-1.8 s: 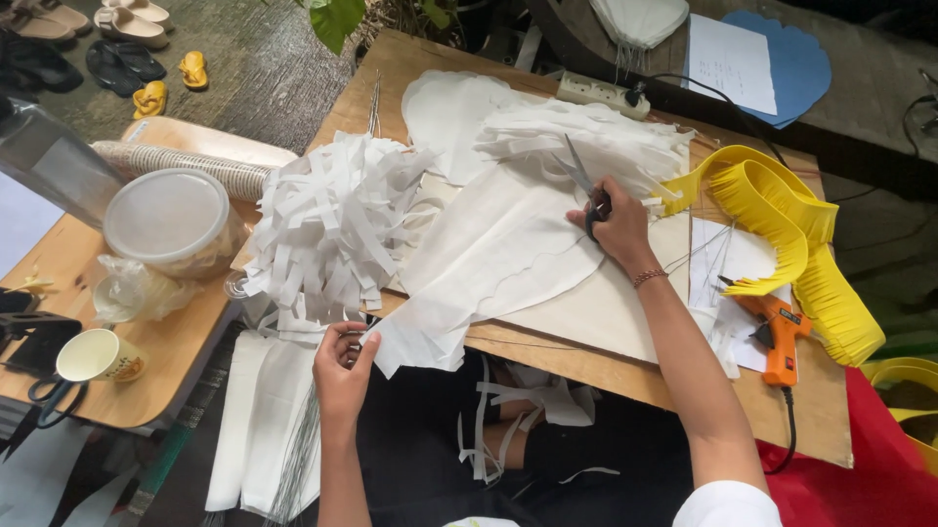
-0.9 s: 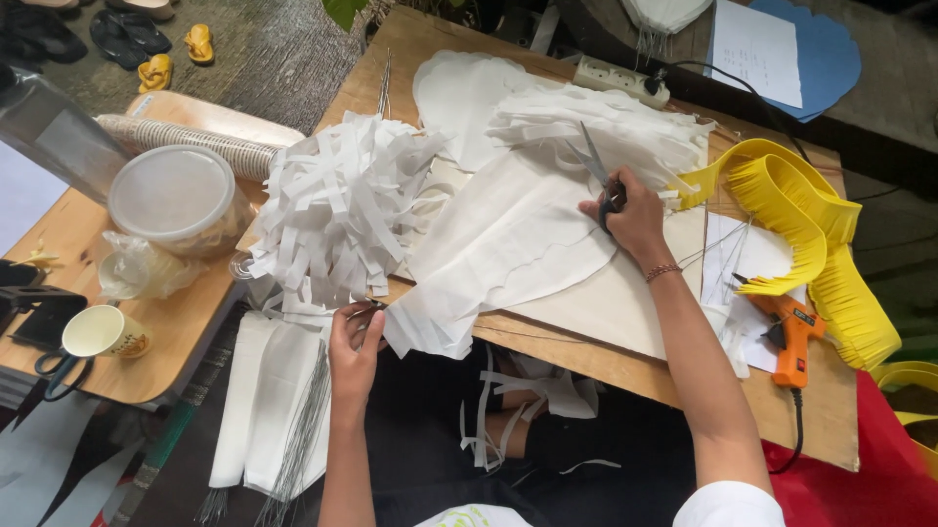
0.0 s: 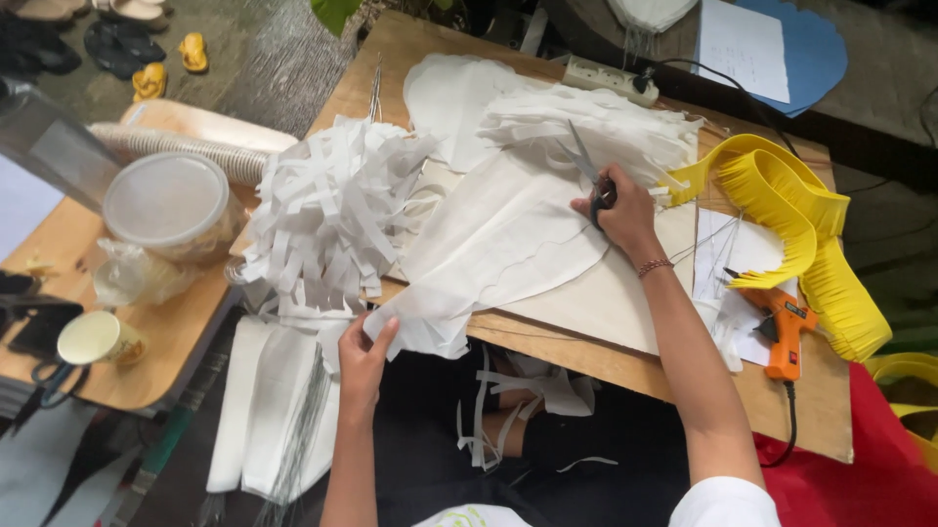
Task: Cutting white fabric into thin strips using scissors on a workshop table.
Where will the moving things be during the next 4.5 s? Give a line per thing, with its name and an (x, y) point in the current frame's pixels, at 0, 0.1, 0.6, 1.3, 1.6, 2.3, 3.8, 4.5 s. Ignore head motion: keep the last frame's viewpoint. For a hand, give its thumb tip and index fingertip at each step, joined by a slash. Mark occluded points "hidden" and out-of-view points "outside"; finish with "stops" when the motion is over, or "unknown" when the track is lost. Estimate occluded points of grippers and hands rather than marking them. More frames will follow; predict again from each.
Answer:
black-handled scissors: (595, 179) (594, 178) (595, 175) (596, 175) (594, 174) (512, 425) (461, 383) (463, 382)
left hand: (400, 319)/(392, 312) (401, 313)/(394, 314) (406, 310)/(395, 316) (398, 312)/(387, 321) (401, 299)/(390, 300) (409, 301)/(397, 315) (431, 332)/(412, 306) (432, 341)/(415, 309)
right hand: (571, 203)/(598, 185) (571, 203)/(599, 183) (571, 200)/(598, 181) (573, 198)/(598, 179) (573, 200)/(598, 182) (497, 443)/(492, 436) (454, 398)/(454, 406) (460, 399)/(457, 405)

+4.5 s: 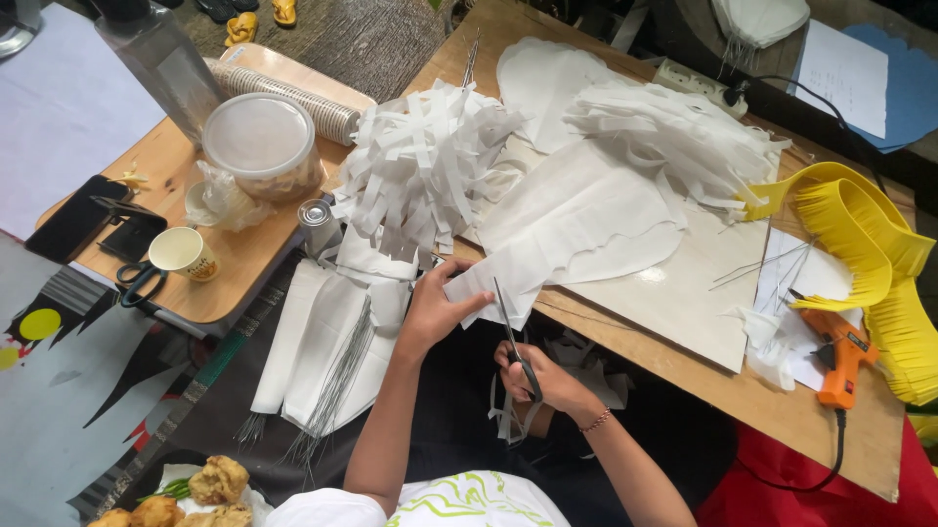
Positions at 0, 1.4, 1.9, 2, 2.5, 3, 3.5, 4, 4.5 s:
black-handled scissors: (514, 346) (508, 337) (502, 334) (501, 334) (494, 335) (489, 334) (486, 335) stops
long white fabric offcut: (533, 265) (536, 262) (536, 261) (535, 261) (528, 264) (524, 266) (519, 271) stops
left hand: (495, 299)/(482, 269) (494, 295)/(485, 302) (487, 304)/(479, 307) (488, 302)/(483, 298) (468, 288)/(463, 292) (473, 294)/(470, 294) (468, 304)/(462, 296) (465, 308)/(463, 302) (468, 313)/(467, 314)
right hand: (512, 359)/(503, 367) (502, 350)/(491, 357) (501, 346)/(484, 355) (500, 345)/(484, 356) (489, 347)/(479, 357) (483, 346)/(474, 356) (479, 351)/(469, 361) (477, 350)/(470, 357) (483, 355)/(474, 367)

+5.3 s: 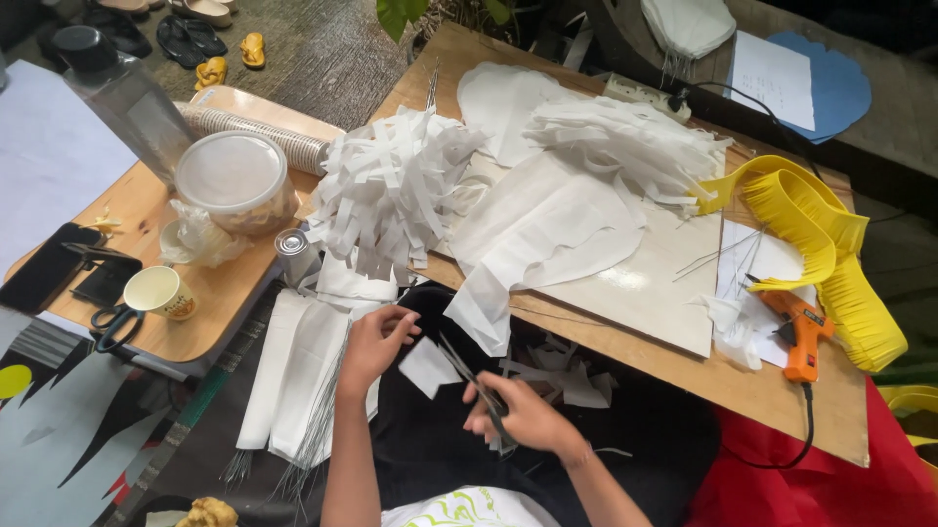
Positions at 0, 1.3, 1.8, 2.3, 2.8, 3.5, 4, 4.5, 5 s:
black-handled scissors: (481, 391) (695, 418) (689, 398) (669, 401) (711, 412) (718, 393) (725, 388) (737, 382) (796, 373)
long white fabric offcut: (495, 281) (612, 372) (570, 405) (581, 379) (595, 381) (616, 394) (644, 402) (651, 405) (664, 391)
left hand: (414, 315)/(417, 320) (612, 368)/(618, 345) (578, 376)/(561, 363) (580, 368)/(548, 327) (553, 349)/(548, 316) (572, 402)/(576, 357) (625, 395)/(633, 393) (632, 397)/(643, 403) (624, 396)/(633, 369)
right hand: (464, 422)/(468, 406) (633, 383)/(666, 407) (677, 423)/(662, 367) (613, 380)/(653, 389) (651, 381)/(689, 394) (662, 372)/(702, 373) (667, 378)/(698, 366) (673, 372)/(706, 363) (722, 353)/(761, 356)

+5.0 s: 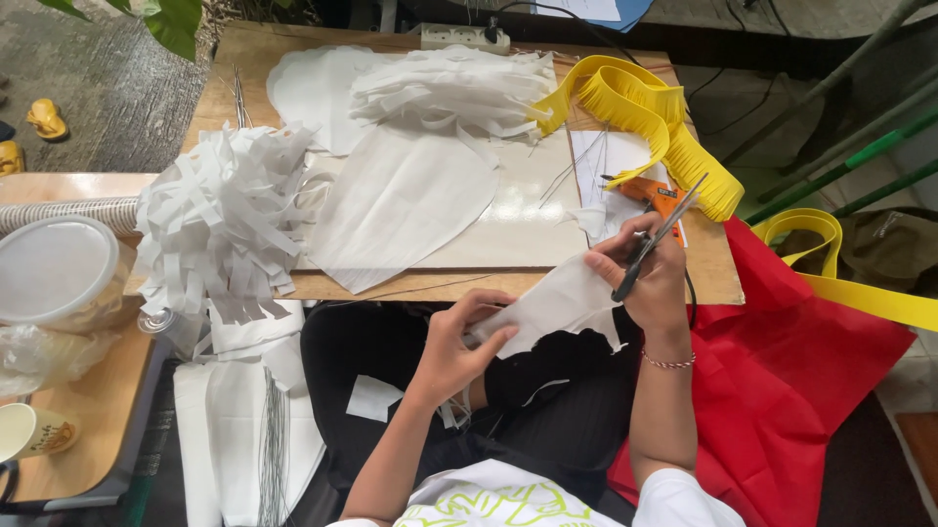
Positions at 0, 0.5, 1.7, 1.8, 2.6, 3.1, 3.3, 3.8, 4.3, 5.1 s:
black-handled scissors: (649, 244) (627, 241) (604, 284) (609, 281) (640, 273) (651, 272) (653, 272) (614, 280) (610, 299) (608, 295)
long white fabric offcut: (554, 306) (557, 316) (544, 353) (545, 351) (562, 329) (563, 330) (562, 330) (554, 319) (550, 326) (536, 324)
left hand: (514, 326)/(513, 299) (514, 355)/(538, 330) (502, 377)/(538, 350) (502, 373)/(539, 347) (503, 366)/(521, 338) (493, 359)/(518, 342) (495, 354)/(512, 339) (539, 322)/(531, 264) (527, 290)/(530, 293) (506, 289)/(513, 294)
right hand: (588, 252)/(619, 242) (568, 256)/(600, 239) (560, 313)/(588, 295) (562, 309)/(590, 291) (582, 289)/(620, 278) (588, 290)/(630, 277) (589, 288)/(630, 278) (556, 305)/(598, 287) (557, 320)/(597, 303) (561, 307)/(595, 302)

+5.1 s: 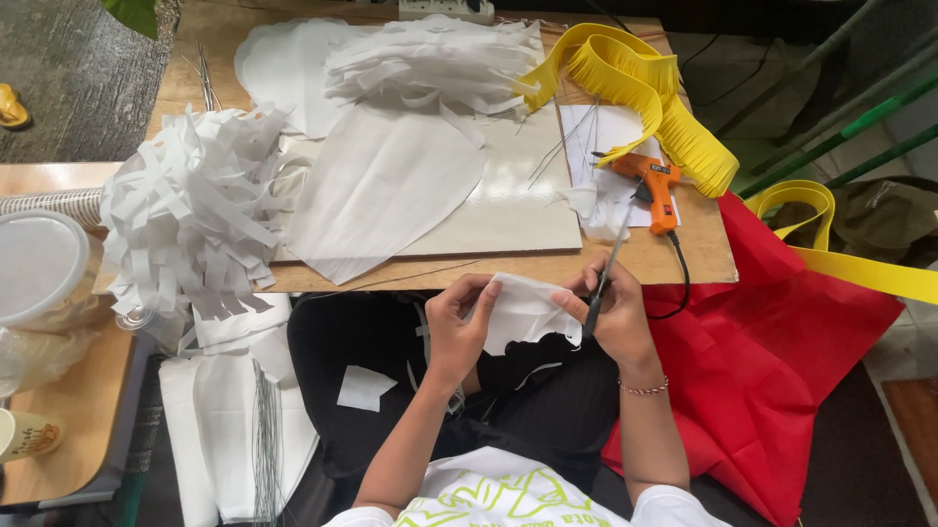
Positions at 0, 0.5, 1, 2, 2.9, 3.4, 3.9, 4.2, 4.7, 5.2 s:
black-handled scissors: (602, 281) (618, 284) (594, 279) (607, 266) (595, 310) (588, 311) (596, 323) (603, 323) (610, 318) (600, 343)
long white fabric offcut: (529, 313) (532, 310) (536, 311) (536, 314) (534, 262) (526, 255) (533, 257) (540, 258) (537, 254) (540, 264)
left hand: (496, 279)/(504, 284) (505, 283)/(510, 287) (522, 282)/(527, 286) (523, 309)/(533, 272) (516, 266)/(510, 225) (508, 252)/(501, 212) (510, 262)/(502, 217) (516, 278)/(513, 224) (514, 267)/(510, 211) (517, 276)/(526, 215)
right hand: (554, 294)/(590, 289) (558, 292)/(603, 289) (545, 289)/(586, 284) (560, 261)/(601, 266) (542, 309)/(579, 318) (532, 310)/(573, 317) (537, 319)/(579, 324) (546, 318)/(585, 323) (551, 312)/(589, 320) (573, 297)/(595, 325)

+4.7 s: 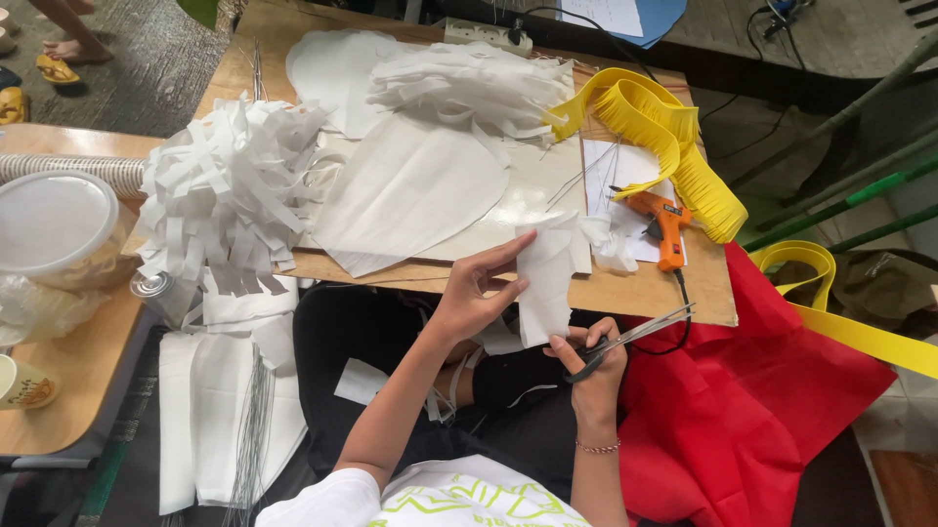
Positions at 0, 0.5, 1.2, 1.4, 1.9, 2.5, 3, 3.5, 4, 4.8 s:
black-handled scissors: (610, 346) (599, 366) (558, 376) (577, 384) (640, 355) (634, 331) (627, 325) (621, 316) (621, 316) (624, 303)
long white fabric offcut: (548, 275) (551, 283) (552, 282) (557, 285) (565, 319) (561, 338) (560, 334) (560, 319) (560, 323) (570, 327)
left hand: (526, 284)/(529, 231) (528, 292)/(543, 236) (519, 272)/(530, 229) (524, 290)/(532, 230) (536, 341)/(563, 296) (525, 354)/(558, 319) (526, 349)/(546, 306) (536, 341)/(551, 328) (531, 337)/(553, 304) (532, 338)/(553, 304)
right hand: (554, 333)/(589, 346) (578, 320)/(597, 349) (544, 358)/(547, 367) (548, 365)/(559, 368) (561, 316)/(616, 317) (567, 327)/(614, 308) (561, 315)/(609, 302) (560, 304)/(605, 294) (559, 307)/(605, 292) (573, 312)/(601, 284)

